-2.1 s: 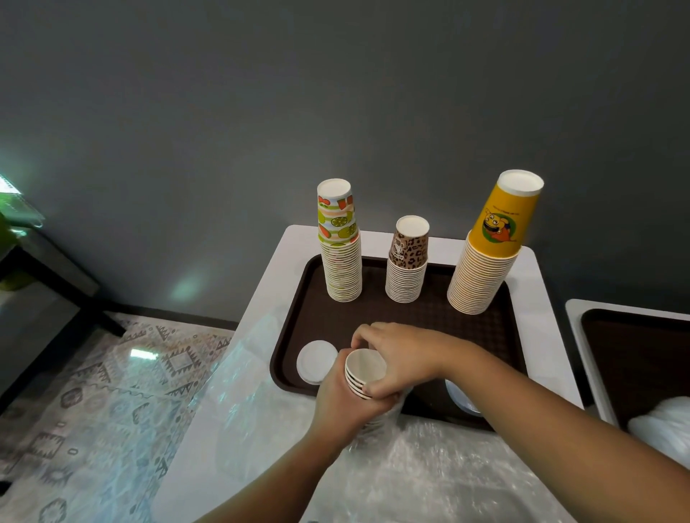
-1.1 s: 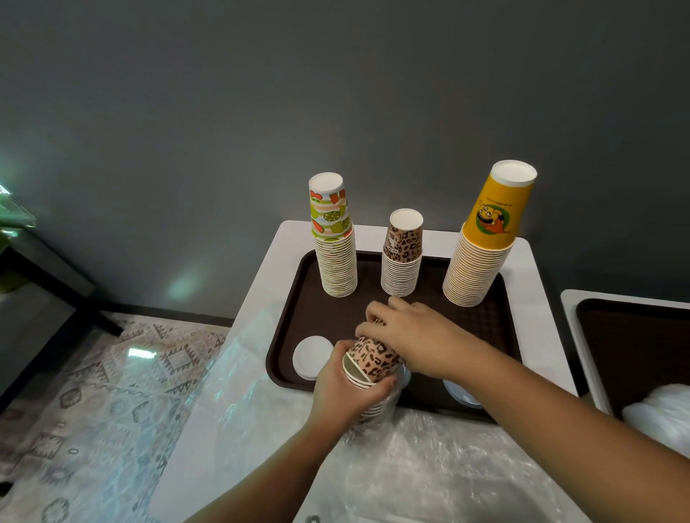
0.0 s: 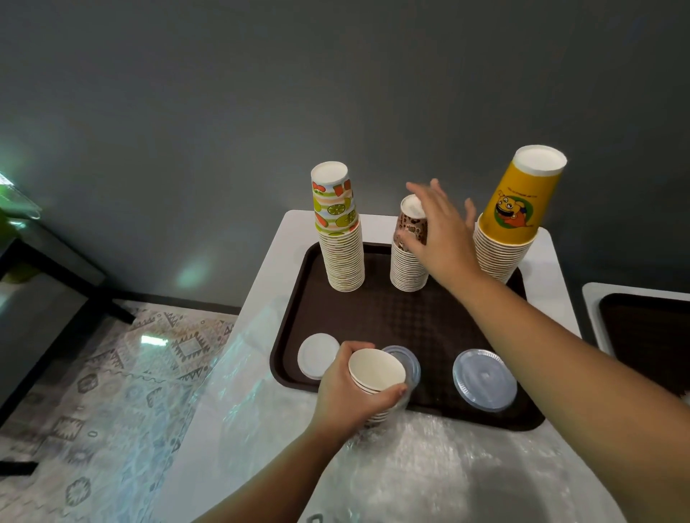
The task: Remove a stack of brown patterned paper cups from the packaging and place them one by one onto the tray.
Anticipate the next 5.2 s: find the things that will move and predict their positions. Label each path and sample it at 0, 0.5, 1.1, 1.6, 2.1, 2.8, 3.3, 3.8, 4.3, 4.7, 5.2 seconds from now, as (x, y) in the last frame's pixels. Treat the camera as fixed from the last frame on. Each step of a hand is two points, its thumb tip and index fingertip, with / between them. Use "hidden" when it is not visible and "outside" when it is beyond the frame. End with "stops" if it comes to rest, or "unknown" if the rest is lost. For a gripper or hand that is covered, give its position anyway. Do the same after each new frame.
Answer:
leopard-print paper cup: (412, 221) (414, 235) (414, 235) (414, 235) hidden hidden hidden hidden hidden hidden hidden
leopard-print paper cup: (376, 370) (374, 376) (388, 364) (406, 181) (413, 217) (413, 229) stops
leopard-print paper cup: hidden hidden hidden (370, 375) (371, 374) (369, 379) (369, 379) (359, 379) (368, 371) (375, 304) (424, 192)
short stack of leopard-print cups: (375, 384) (372, 384) (366, 389) (369, 387) (371, 385) (368, 392) (367, 394) (359, 392) (365, 396) (368, 391) (372, 388)
clear plastic cup sleeve: (385, 415) (387, 419) (380, 420) (382, 419) (384, 414) (381, 428) (379, 431) (376, 430) (378, 430) (381, 430) (383, 423)
left hand: (406, 392)/(374, 352) (407, 399)/(367, 354) (401, 390)/(361, 355) (401, 394)/(364, 357) (401, 393)/(365, 356) (408, 405)/(362, 360) (405, 406)/(368, 365) (391, 403)/(361, 370) (398, 396)/(361, 364) stops
right hand: (398, 227)/(409, 185) (361, 397)/(351, 344) (413, 372)/(370, 330) (386, 210)/(414, 162) (404, 211)/(420, 166) (360, 405)/(343, 349) (360, 399)/(342, 350) (360, 391)/(347, 364) (380, 378)/(342, 342) (393, 317)/(371, 268) (399, 213)/(438, 184)

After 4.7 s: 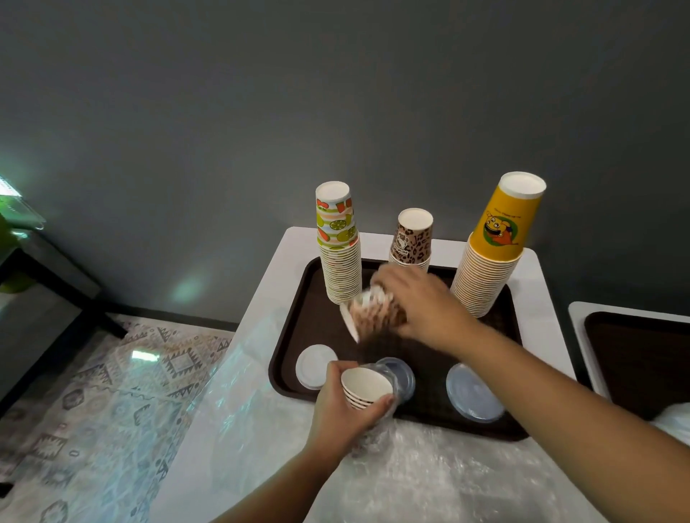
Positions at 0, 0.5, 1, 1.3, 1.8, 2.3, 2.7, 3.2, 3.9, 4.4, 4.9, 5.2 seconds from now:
leopard-print paper cup: (373, 313) (419, 210) (414, 231) (414, 231) (414, 231) (414, 231) (414, 231) (414, 231) hidden hidden hidden hidden
leopard-print paper cup: (367, 384) (371, 376) (370, 377) (365, 383) (355, 411) (353, 405) (347, 402) (349, 391) (392, 215) (414, 223) (412, 232) (412, 232)
short stack of leopard-print cups: (365, 397) (369, 394) (368, 394) (364, 398) (355, 420) (355, 414) (350, 409) (349, 412) (357, 403) (357, 403) (359, 405) (354, 402)
clear plastic cup sleeve: (377, 435) (379, 428) (375, 429) (377, 435) (371, 453) (355, 444) (362, 445) (361, 441) (368, 434) stops
left hand: (393, 399)/(360, 368) (397, 402)/(363, 367) (399, 406)/(363, 367) (399, 418)/(361, 370) (385, 453)/(350, 389) (377, 456)/(334, 383) (376, 428)/(347, 381) (383, 420)/(353, 379) stops
right hand: (390, 325)/(370, 279) (396, 229)/(432, 204) (391, 275)/(433, 246) (358, 366)/(362, 336) (371, 383)/(351, 385) (352, 445)/(349, 367) (372, 403)/(351, 363) (341, 391)/(336, 347) (375, 244)/(396, 198) (405, 211)/(421, 177) (355, 326)/(346, 291) (341, 412)/(338, 369)

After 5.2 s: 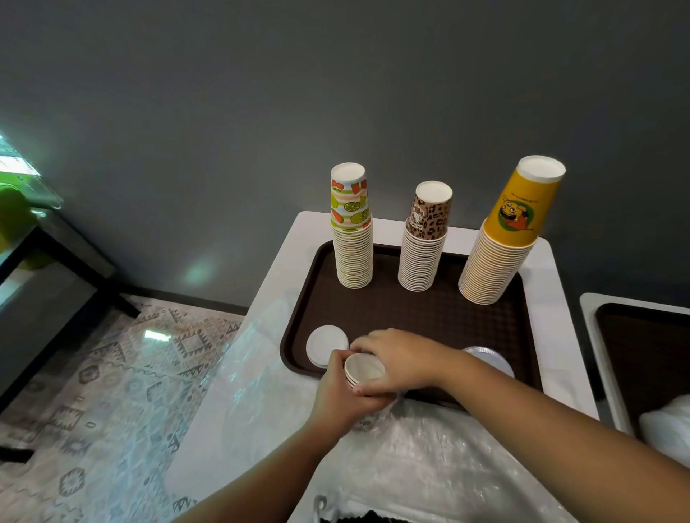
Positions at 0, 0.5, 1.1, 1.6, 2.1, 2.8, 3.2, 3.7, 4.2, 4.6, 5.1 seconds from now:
leopard-print paper cup: (365, 369) (367, 373) (368, 369) (365, 375) (374, 369) (432, 163) (425, 201) (430, 208) stops
leopard-print paper cup: hidden hidden hidden hidden hidden (372, 377) (373, 377) (374, 379) (379, 376) (378, 335) (441, 165)
short stack of leopard-print cups: (363, 381) (365, 384) (367, 384) (364, 387) (372, 392) (371, 386) (372, 386) (373, 389) hidden hidden hidden
clear plastic cup sleeve: (382, 412) (383, 415) (386, 414) (381, 418) (384, 415) (388, 406) (388, 405) (390, 406) (389, 418) (385, 389) (392, 393)
left hand: (394, 397)/(362, 357) (398, 401)/(362, 360) (399, 401)/(367, 361) (400, 399)/(362, 364) (400, 395)/(363, 359) (398, 391)/(361, 354) (397, 393)/(362, 356) (400, 396)/(362, 356) (402, 406)/(369, 362) (395, 393)/(361, 349) (415, 436)/(397, 355)
right hand: (351, 389)/(348, 349) (360, 394)/(349, 353) (369, 393)/(352, 351) (376, 389)/(371, 375) (398, 370)/(347, 338) (407, 188)/(445, 157) (416, 186)/(436, 157) (365, 322)/(362, 286) (391, 391)/(359, 348) (393, 352)/(367, 305) (415, 182)/(457, 155)

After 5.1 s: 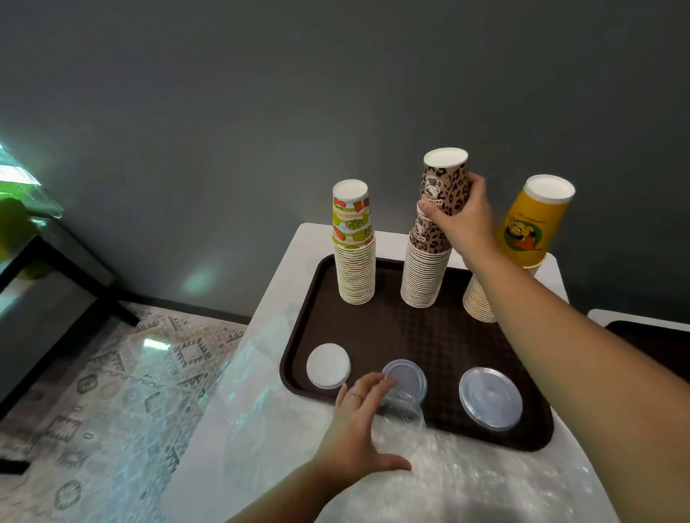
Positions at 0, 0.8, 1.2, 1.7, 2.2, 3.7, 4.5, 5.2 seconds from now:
leopard-print paper cup: (444, 184) (435, 218) stops
clear plastic cup sleeve: (395, 419) (383, 406) (390, 335) (379, 305) (382, 433) (399, 448) (397, 445) (390, 451)
left hand: (418, 466)/(399, 379) (392, 365)/(383, 365) (397, 294)/(388, 304) (275, 242)/(269, 265) (253, 391)/(244, 394) (310, 451)/(332, 425) (290, 436)/(312, 411) (259, 420)/(290, 393)
right hand: (418, 201)/(460, 174) (406, 324)/(411, 295) (399, 402)/(394, 358) (473, 365)/(475, 376) (503, 449)/(528, 459) (438, 484)/(463, 455) (489, 486)/(499, 437) (511, 476)/(515, 456)

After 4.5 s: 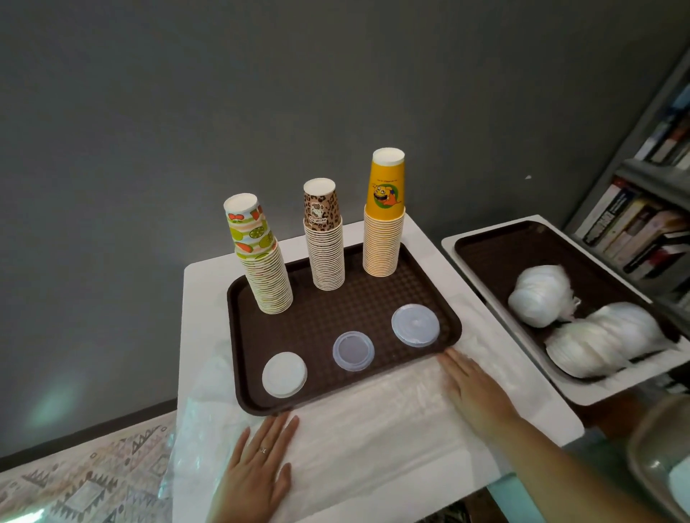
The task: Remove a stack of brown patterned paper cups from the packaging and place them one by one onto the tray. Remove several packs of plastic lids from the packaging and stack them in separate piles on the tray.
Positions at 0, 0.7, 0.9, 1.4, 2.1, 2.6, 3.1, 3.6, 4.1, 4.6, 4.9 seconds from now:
clear plastic cup sleeve: (367, 423) (360, 435) stops
bagged pack of plastic lids: (541, 295) (541, 295) (541, 295) (545, 292) (536, 292) (493, 249) (399, 273) (372, 315) (381, 379) (380, 392) (395, 403)
left hand: (285, 452)/(291, 421) (247, 458)/(266, 413) (253, 386)/(250, 389) (513, 275)/(502, 246) (576, 297)/(520, 263) (518, 230)/(484, 240) (415, 240)/(431, 256) (369, 310)/(334, 288) (394, 397)/(364, 336) (368, 421)/(371, 367) (377, 390)/(371, 380)
right hand: (449, 376)/(437, 347) (456, 365)/(452, 352) (471, 334)/(469, 337) (567, 274)/(573, 259) (567, 260)/(559, 266) (548, 236)/(530, 216) (443, 281)/(432, 268) (393, 296)/(386, 297) (359, 364)/(358, 356) (398, 262)/(397, 263) (410, 377)/(380, 370)

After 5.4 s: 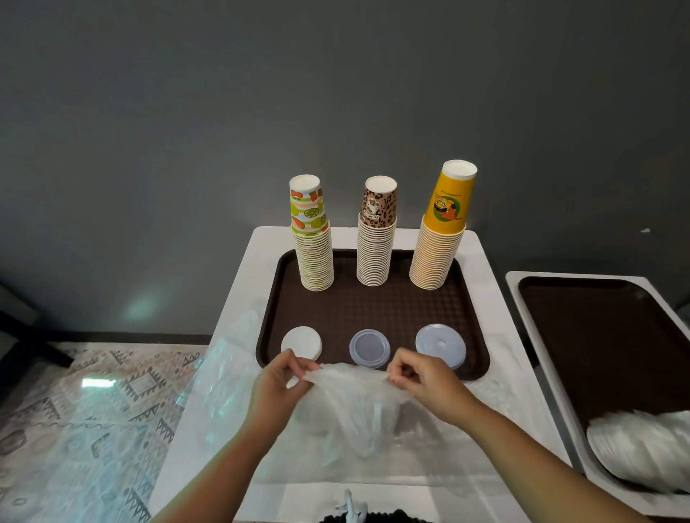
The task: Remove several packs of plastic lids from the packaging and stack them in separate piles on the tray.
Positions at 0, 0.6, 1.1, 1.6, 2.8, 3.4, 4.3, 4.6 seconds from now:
bagged pack of plastic lids: (359, 412) (366, 411) (350, 396) (348, 411) (346, 395) (343, 399) (350, 401) (350, 402)
left hand: (313, 379)/(298, 382) (357, 367)/(358, 372) (324, 364)/(331, 358) (322, 373)/(305, 380) (317, 392)/(318, 384) (313, 391)/(316, 391) (305, 380)/(306, 391) (307, 377)/(301, 388)
right hand: (386, 379)/(395, 381) (359, 369)/(360, 364) (367, 363)/(369, 364) (361, 392)/(366, 381) (384, 374)/(376, 356) (384, 409)/(370, 374) (397, 376)/(401, 397) (405, 385)/(399, 401)

